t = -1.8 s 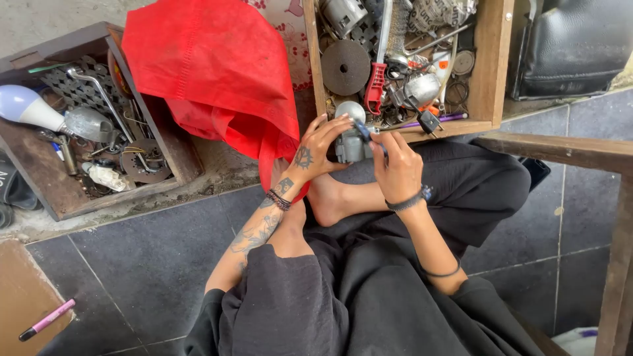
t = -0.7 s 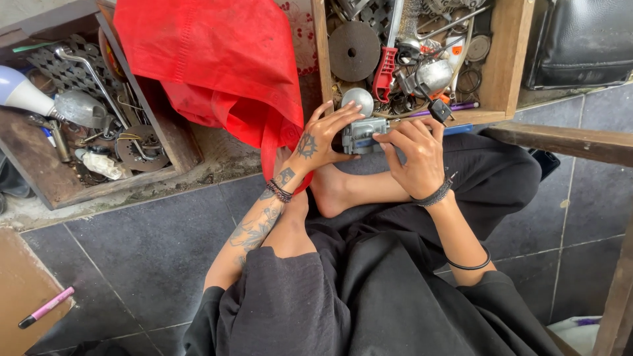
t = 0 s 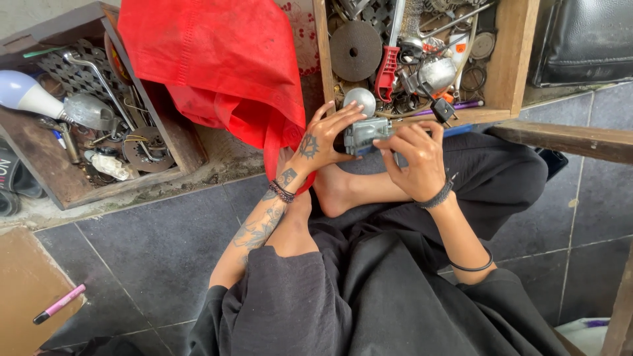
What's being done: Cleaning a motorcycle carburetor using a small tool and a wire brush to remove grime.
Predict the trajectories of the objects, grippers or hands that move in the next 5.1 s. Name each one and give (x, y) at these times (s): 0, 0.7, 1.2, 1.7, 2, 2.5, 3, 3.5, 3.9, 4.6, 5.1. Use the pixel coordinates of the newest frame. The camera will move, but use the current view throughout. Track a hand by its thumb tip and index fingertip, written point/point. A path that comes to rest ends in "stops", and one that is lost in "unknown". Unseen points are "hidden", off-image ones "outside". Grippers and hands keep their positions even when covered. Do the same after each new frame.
grey metal carburetor: (366, 135) (368, 131) (372, 125) (338, 119) (318, 121) (321, 114) (322, 113) (321, 110) (320, 115) (374, 118) (378, 127)
small blue wire brush: (410, 139) (399, 119) (402, 122) outside outside (415, 70) (407, 82) (409, 79) (397, 76) (433, 90) (417, 150)
silver metal piston: (355, 4) (355, 4) (355, 4) (355, 4) outside (392, 66) (389, 87) (394, 89) (393, 87) (398, 102) (400, 109)
left hand: (364, 156)/(365, 117) (380, 156)/(356, 111) (373, 150)/(359, 103) (345, 143)/(324, 97) (327, 143)/(304, 99) (329, 141)/(306, 94) (329, 139)/(308, 93) (330, 137)/(307, 90) (330, 141)/(308, 95) (374, 143)/(363, 98) (381, 148)/(366, 95)
right hand: (383, 145)/(378, 147) (380, 143)/(398, 116) (377, 150)/(392, 104) outside outside (393, 105)/(415, 59) (386, 104)/(410, 74) (389, 108)/(406, 70) (387, 108)/(399, 71) (408, 115)/(425, 84) (417, 158)/(426, 136)

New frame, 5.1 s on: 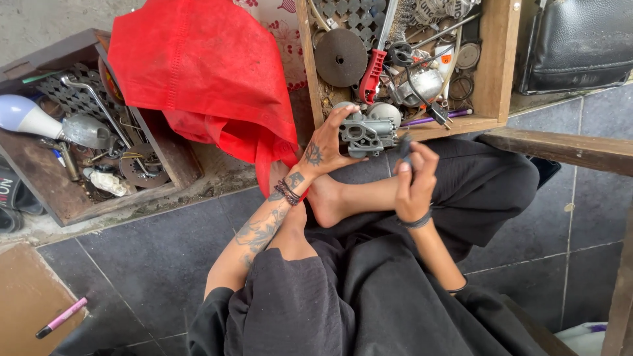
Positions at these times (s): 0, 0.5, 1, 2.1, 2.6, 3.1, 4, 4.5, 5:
small blue wire brush: (405, 155) (384, 166) (375, 154) (379, 155) (360, 150) (360, 156) (374, 152) stops
left hand: (371, 154)/(353, 103) (368, 147)/(354, 112) (368, 151)/(354, 116) stops
right hand: (406, 164)/(413, 142) (384, 166)/(377, 149) (374, 164)/(366, 140) (386, 161)/(378, 140) (365, 159)/(356, 142) (366, 163)/(356, 149) (374, 157)/(364, 141) stops

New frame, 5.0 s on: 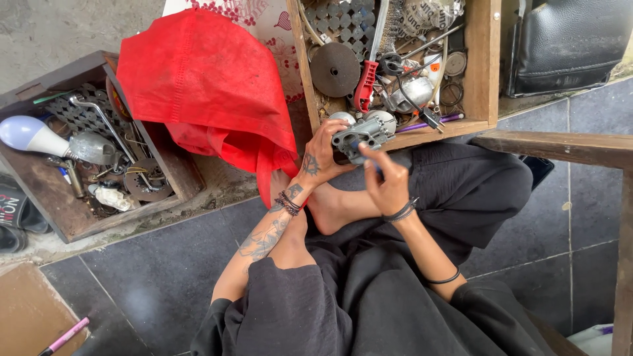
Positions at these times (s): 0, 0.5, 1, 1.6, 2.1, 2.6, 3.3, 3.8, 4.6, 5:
small blue wire brush: (368, 158) (361, 163) (372, 152) (366, 164) (392, 162) (401, 157) (416, 153) (413, 148) (395, 145) (394, 147)
left hand: (363, 155)/(347, 127) (367, 157)/(349, 126) (364, 158)/(349, 127) (364, 156)/(349, 127) (365, 156)/(350, 127) (366, 158)/(350, 128) (363, 154)/(350, 126) (362, 157)/(347, 125) (348, 182)/(362, 118) (311, 183)/(289, 161)
right hand: (370, 163)/(359, 150) (364, 163)/(349, 151) (375, 156)/(363, 142) (368, 166)/(357, 155) (375, 156)/(367, 152) (377, 154)/(368, 154) (395, 157)/(384, 156) (393, 154)/(383, 155) (403, 154)/(401, 135) (398, 152)/(391, 133)

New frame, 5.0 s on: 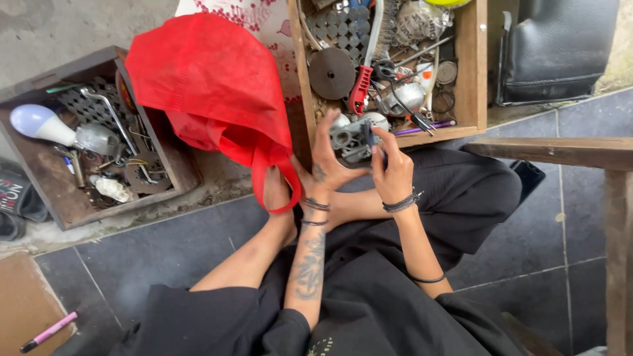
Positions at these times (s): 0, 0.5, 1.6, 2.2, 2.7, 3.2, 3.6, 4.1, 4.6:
small blue wire brush: (374, 141) (366, 145) (368, 156) (362, 163) (360, 159) (357, 163) (359, 165) stops
left hand: (302, 184)/(281, 162) (284, 165)/(280, 165) (322, 129)/(345, 130) stops
right hand: (378, 146)/(371, 127) (367, 149)/(361, 131) (367, 156)/(360, 139) (363, 162)/(353, 148) (361, 156)/(351, 142) (359, 163)/(348, 147) (360, 163)/(353, 147) (362, 168)/(357, 153) (364, 168)/(359, 151)

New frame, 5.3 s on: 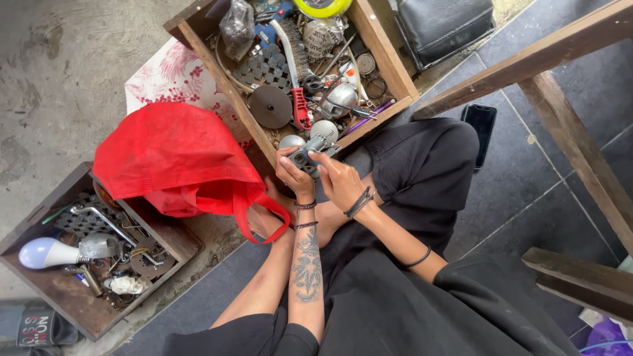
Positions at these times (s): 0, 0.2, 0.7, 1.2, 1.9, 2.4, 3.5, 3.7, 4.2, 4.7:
small blue wire brush: (320, 168) (316, 173) (335, 157) (322, 164) (321, 178) (321, 168) (300, 165) (317, 172) (331, 164) (324, 171)
left hand: (279, 156)/(299, 149) (281, 156)/(302, 149) (281, 159)/(303, 151) (280, 162)/(304, 150) (274, 161)/(308, 154) (333, 174)/(292, 150) (324, 167)/(300, 155) (328, 170)/(300, 156) stops
right hand: (322, 166)/(311, 156) (321, 174)/(310, 164) (339, 157)/(326, 144) (324, 167)/(312, 154) (324, 178)/(312, 169) (323, 170)/(310, 160) (309, 166)/(296, 160) (324, 174)/(312, 168) (333, 164)/(321, 155) (326, 170)/(315, 164)

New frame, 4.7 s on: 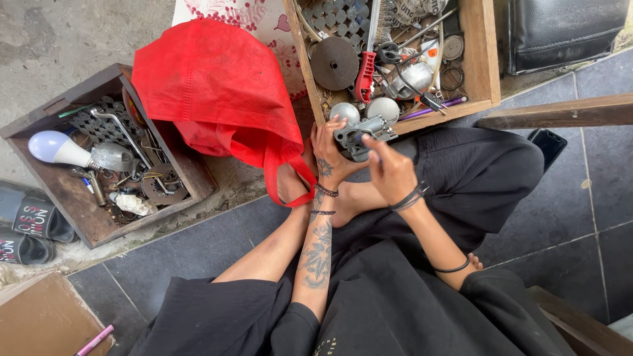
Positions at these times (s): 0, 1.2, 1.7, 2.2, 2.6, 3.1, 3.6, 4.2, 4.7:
small blue wire brush: (372, 152) (416, 135) (413, 142) (416, 153) (398, 161) (415, 154) (395, 154) (416, 166) (376, 177)
left hand: (377, 151)/(347, 127) (379, 153)/(349, 125) (378, 150)/(348, 125) (378, 152)/(349, 127) (375, 149)/(349, 127) (373, 152)/(350, 125) (367, 144)/(348, 127) (362, 141)/(338, 105) (384, 132)/(380, 113)
right hand: (374, 153)/(364, 141) (382, 136)/(385, 138) (383, 137)/(382, 139) (383, 141)/(384, 142) (369, 148)/(371, 148) (383, 161)/(385, 161) (364, 164)/(370, 163) (421, 153)/(427, 134) (377, 174)/(379, 159)

